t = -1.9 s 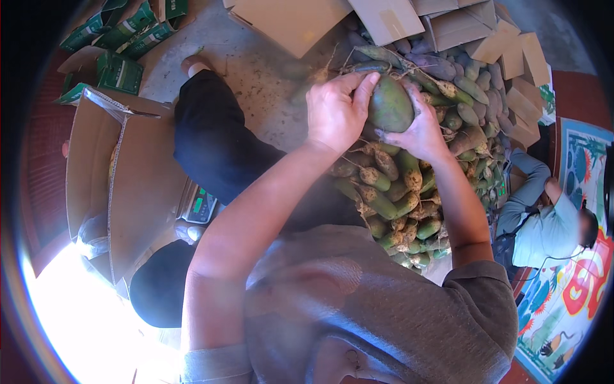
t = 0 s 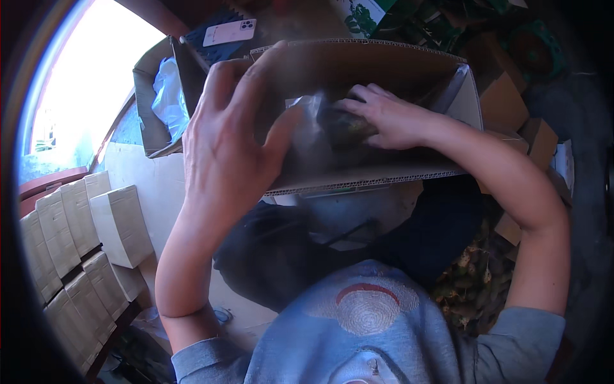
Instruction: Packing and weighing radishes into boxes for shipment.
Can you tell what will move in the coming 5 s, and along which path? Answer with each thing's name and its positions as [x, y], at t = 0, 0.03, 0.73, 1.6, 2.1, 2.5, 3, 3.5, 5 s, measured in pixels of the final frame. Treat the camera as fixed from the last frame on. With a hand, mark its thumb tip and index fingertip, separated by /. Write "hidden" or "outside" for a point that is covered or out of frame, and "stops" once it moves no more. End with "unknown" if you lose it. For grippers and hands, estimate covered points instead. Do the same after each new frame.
large green radish: [347, 127] [343, 127] hidden [348, 130] [320, 130] [375, 2] [435, 56] hidden [382, 147]
clear plastic bag of radishes: [331, 130] [331, 130] [331, 130] [331, 130] [329, 138] [369, 113] [364, 117] [362, 125] [366, 130]
left hand: [291, 110]/[288, 54] [285, 111]/[280, 56] [169, 181]/[165, 165] [143, 175]/[150, 136] [262, 154]/[275, 149] [303, 152]/[333, 124] [383, 150]/[383, 145] [378, 154]/[378, 155] [317, 150]/[312, 148]
right hand: [371, 138]/[340, 104] [367, 134]/[336, 104] [492, 105]/[491, 85] [359, 137]/[346, 99] [345, 137]/[323, 102] [449, 50]/outside [410, 87]/[416, 19] [398, 133]/[376, 113] [405, 145]/[375, 131]

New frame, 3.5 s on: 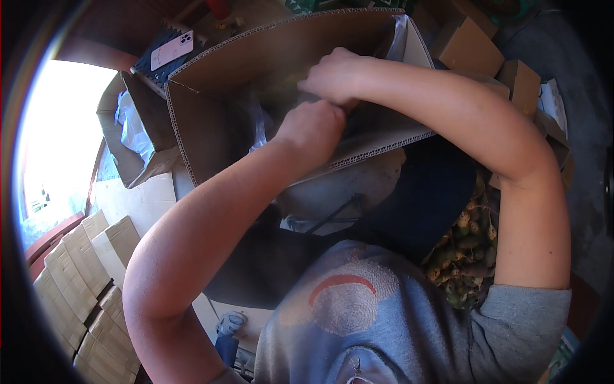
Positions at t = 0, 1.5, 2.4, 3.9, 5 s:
large green radish: hidden [321, 125] [340, 130] hidden hidden
clear plastic bag of radishes: [302, 106] [300, 111] [303, 102] [310, 103] [315, 97]
left hand: [320, 133]/[323, 134] [247, 146]/[243, 145] [239, 142]/[196, 62] [324, 76]/[325, 81] [269, 78]/[278, 72]
right hand: [343, 105]/[316, 89] [353, 116]/[319, 108] [380, 63]/[388, 50] [308, 96]/[283, 80] [337, 51]/[331, 58]

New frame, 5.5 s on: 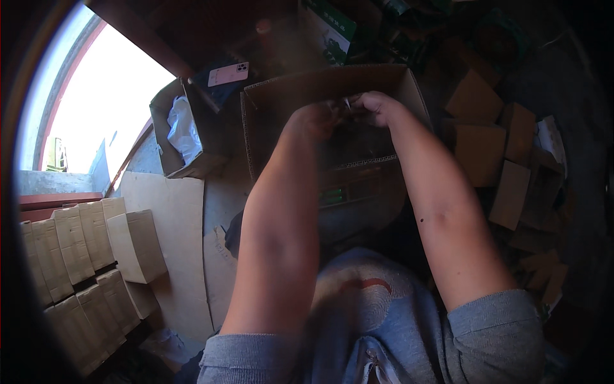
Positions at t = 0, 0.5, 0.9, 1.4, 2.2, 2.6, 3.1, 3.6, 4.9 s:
large brown cardboard box: [334, 123] [334, 123] [334, 123] [334, 123] [334, 123] [332, 128] [251, 187] [183, 293] hidden
clear plastic bag of radishes: [347, 127] [346, 129] [343, 130] [339, 131] [316, 141] [317, 145] [246, 219] [196, 295] hidden
left hand: [331, 101]/[337, 99] [346, 109]/[351, 112] [343, 112]/[342, 110] [320, 112]/[314, 109] [237, 117]/[221, 132] [257, 137]/[238, 139] [191, 234]/[179, 234] [147, 324]/[141, 324] [492, 213]/[506, 200]
right hand: [350, 103]/[341, 99] [349, 115]/[346, 116] [355, 114]/[343, 111] [375, 122]/[354, 117] [418, 95]/[431, 89] [413, 114]/[423, 106] [343, 102]/[352, 82] [215, 268]/[213, 258] [518, 222]/[517, 221]

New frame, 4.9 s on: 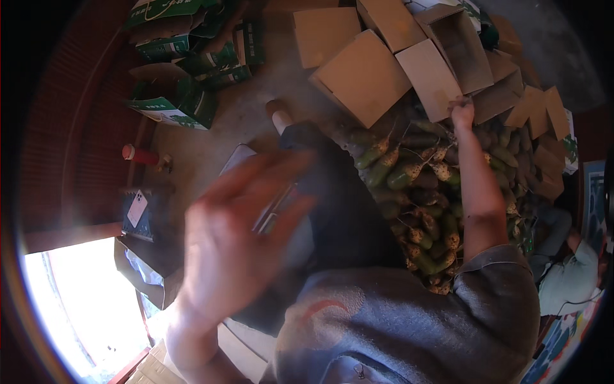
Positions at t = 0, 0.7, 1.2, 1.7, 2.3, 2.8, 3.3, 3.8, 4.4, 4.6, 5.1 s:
small brown cardboard box: [456, 48] [449, 38] [334, 1] [213, 191] [229, 204] stops
empty clear plastic bag: hidden hidden hidden hidden hidden [145, 283] [123, 300] [122, 257] [112, 241] [120, 241] [130, 301]
left hand: [295, 201]/[301, 162] [480, 183]/[480, 164] [187, 241]/[186, 228] [168, 319]/[172, 313] [153, 305]/[161, 307] [159, 293]/[157, 292] [101, 292]/[99, 288] [132, 271]/[121, 271] [117, 273]/[122, 260] [109, 277]/[110, 266] [125, 292]/[112, 284]
right hand: [457, 96]/[456, 96] [447, 35]/[451, 25] outside [205, 231]/[199, 234] [174, 258]/[162, 248] [148, 269]/[141, 267] [112, 281]/[105, 275] [105, 265]/[98, 265] [85, 201]/[83, 193] [100, 187]/[101, 182] [116, 291]/[102, 293]

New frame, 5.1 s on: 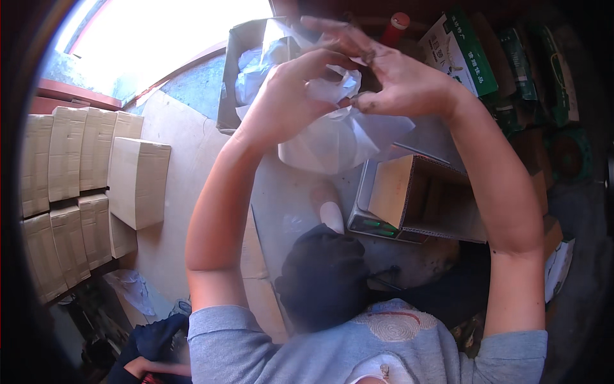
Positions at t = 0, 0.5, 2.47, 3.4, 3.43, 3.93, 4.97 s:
empty clear plastic bag: [336, 125] [301, 150] [331, 135] [464, 158] [470, 155] [497, 215] [470, 241]
left hand: [343, 103]/[348, 65] [328, 135]/[324, 111] [339, 113]/[346, 113] [389, 119]/[405, 95] [383, 111]/[401, 87] [446, 137]/[443, 112] [440, 214]/[454, 205]
right hand: [348, 82]/[322, 33] [334, 127]/[332, 79] [372, 125]/[383, 131] [528, 175]/[530, 161] [529, 182]/[531, 166] [518, 257]/[545, 228] [509, 257]/[513, 250]

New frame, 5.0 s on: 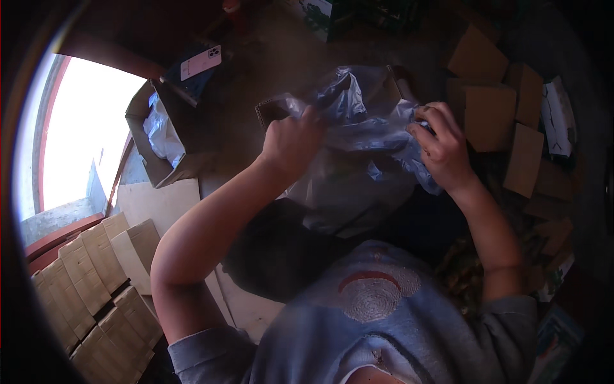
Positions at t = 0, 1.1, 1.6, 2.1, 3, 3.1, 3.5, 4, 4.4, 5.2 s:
empty clear plastic bag: [355, 144] [349, 121] [336, 118] [327, 115] [333, 118] [335, 122] [340, 136] [337, 135] [336, 115] [338, 125]
left hand: [302, 140]/[318, 121] [283, 115]/[284, 109] [256, 107]/[261, 103] [234, 117]/[228, 102] [299, 179]/[325, 173] [280, 192]/[302, 188] [266, 183]/[277, 181] [254, 138]/[251, 133] [251, 109]/[259, 106] [269, 170]/[272, 145]
right hand: [423, 130]/[412, 120] [407, 76]/[407, 77] [389, 73]/[385, 73] [420, 75]/[419, 62] [423, 115]/[414, 101] [428, 120]/[429, 113] [417, 133]/[418, 127] [412, 100]/[410, 99] [404, 61]/[392, 63] [426, 112]/[423, 102]

